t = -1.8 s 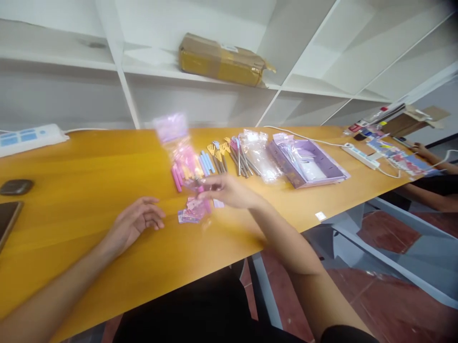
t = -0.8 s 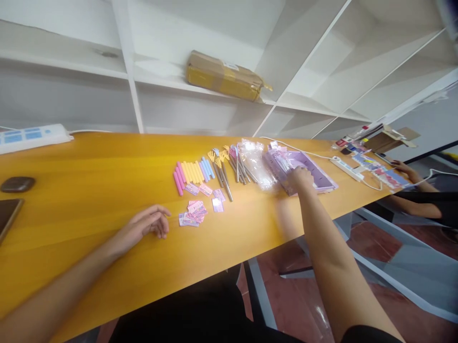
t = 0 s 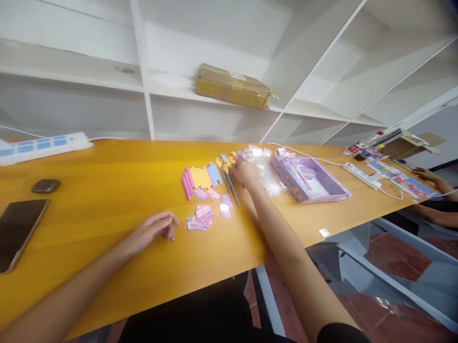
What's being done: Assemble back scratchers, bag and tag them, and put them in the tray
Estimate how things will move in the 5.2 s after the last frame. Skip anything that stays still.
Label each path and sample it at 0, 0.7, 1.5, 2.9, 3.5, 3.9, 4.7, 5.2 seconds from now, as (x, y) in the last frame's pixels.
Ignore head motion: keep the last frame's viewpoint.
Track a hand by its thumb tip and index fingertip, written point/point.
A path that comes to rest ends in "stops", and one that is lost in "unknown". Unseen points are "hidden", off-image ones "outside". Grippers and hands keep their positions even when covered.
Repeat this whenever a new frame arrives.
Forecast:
blue-headed telescopic back scratcher: hidden hidden (227, 176) (229, 192) (215, 193) (210, 197) stops
blue handle grip: hidden hidden hidden (165, 217) (172, 220) (174, 224) stops
left hand: (172, 218)/(177, 227) (172, 218)/(176, 227) (173, 219)/(176, 230) (170, 215)/(172, 226) (176, 221)/(176, 231) (178, 225)/(179, 233) (177, 229)/(169, 244) (177, 229)/(178, 237)
right hand: (235, 166)/(235, 169) (245, 164)/(245, 166) (221, 175)/(224, 175) (213, 192)/(205, 201) (214, 183)/(206, 198) (211, 185)/(203, 199) (206, 192)/(200, 203) (204, 194)/(198, 206)

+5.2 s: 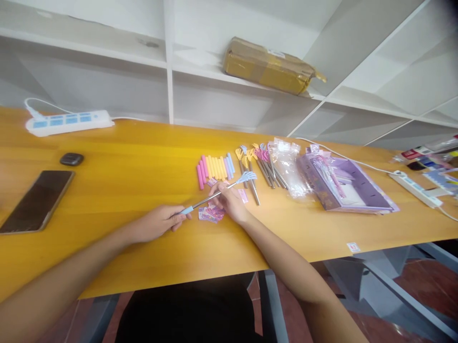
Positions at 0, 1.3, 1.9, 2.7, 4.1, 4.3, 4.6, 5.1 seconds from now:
blue-headed telescopic back scratcher: (223, 191) (217, 193) (214, 196) (208, 202) (203, 206) (203, 204) (205, 203) (203, 208)
left hand: (187, 216)/(187, 224) (186, 212)/(181, 223) (188, 212)/(183, 223) (189, 214)/(188, 224) (191, 215)/(184, 226) (191, 214)/(186, 225) (190, 214)/(189, 224) (195, 220)/(186, 229)
right hand: (219, 184)/(211, 196) (244, 168)/(225, 181) (233, 177)/(214, 192) (223, 187)/(203, 201) (216, 192)/(199, 209) (217, 190)/(198, 204) (211, 194)/(197, 201) (215, 194)/(193, 202)

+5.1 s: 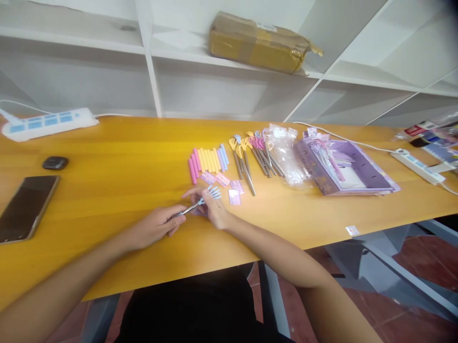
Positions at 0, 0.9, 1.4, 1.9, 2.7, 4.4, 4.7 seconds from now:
blue-headed telescopic back scratcher: (195, 205) (276, 192) (252, 185) (237, 181) (182, 205) (260, 185) (256, 183)
blue handle grip: (176, 216) (167, 214) (158, 203) (158, 206) (165, 218) (158, 198) (157, 198)
left hand: (187, 218)/(179, 227) (176, 212)/(179, 217) (163, 204)/(156, 212) (163, 208)/(156, 219) (177, 222)/(163, 227) (154, 200)/(155, 207) (153, 200)/(154, 208)
right hand: (204, 189)/(184, 199) (390, 159)/(370, 152) (349, 160)/(332, 157) unknown

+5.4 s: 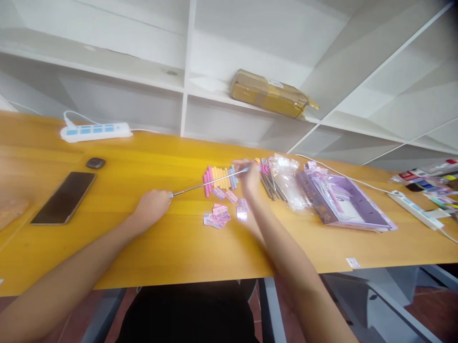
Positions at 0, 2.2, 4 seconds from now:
blue-headed telescopic back scratcher: (210, 183) (253, 185) (186, 195)
right hand: (255, 156)/(235, 167) (327, 166)/(321, 166) unknown

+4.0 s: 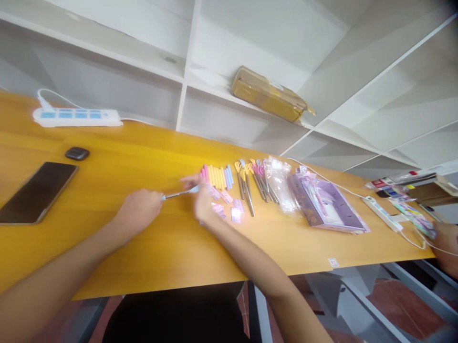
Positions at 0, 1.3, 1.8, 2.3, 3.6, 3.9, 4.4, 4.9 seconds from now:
blue-headed telescopic back scratcher: (180, 193) (174, 193) (179, 199) (179, 199) (185, 174) (204, 180) (210, 202) (210, 205)
blue handle grip: (159, 198) (157, 198) (163, 203) (163, 202) (177, 188) (196, 195) (215, 226) (217, 230)
clear plastic bag: hidden hidden (290, 198) hidden (177, 169) (178, 179) (173, 186) (176, 198)
left hand: (154, 199)/(153, 208) (158, 198)/(154, 208) (164, 204)/(158, 212) (165, 204)/(158, 210) (186, 205)/(181, 211) (186, 206)/(184, 212) (186, 196)/(180, 192) (186, 201)/(183, 203)

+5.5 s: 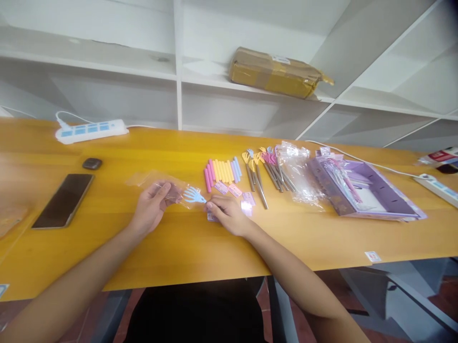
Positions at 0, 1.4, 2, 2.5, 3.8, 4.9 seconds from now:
blue-headed telescopic back scratcher: (206, 201) (198, 200) (176, 194) (166, 184) (163, 185) (179, 190)
blue handle grip: hidden (215, 207) (195, 203) (189, 192) (179, 199) (190, 211)
clear plastic bag: (163, 190) (171, 192) (156, 183) (127, 171) (157, 182) (172, 180)
left hand: (171, 184)/(172, 188) (181, 195)/(179, 193) (184, 198)/(184, 197) (170, 184)/(170, 185) (192, 208)/(192, 209) (196, 218)/(197, 218)
right hand: (208, 203)/(206, 214) (205, 205)/(204, 201) (203, 207)/(206, 215) (208, 202)/(207, 210) (206, 207)/(204, 214) (202, 217)/(203, 218)

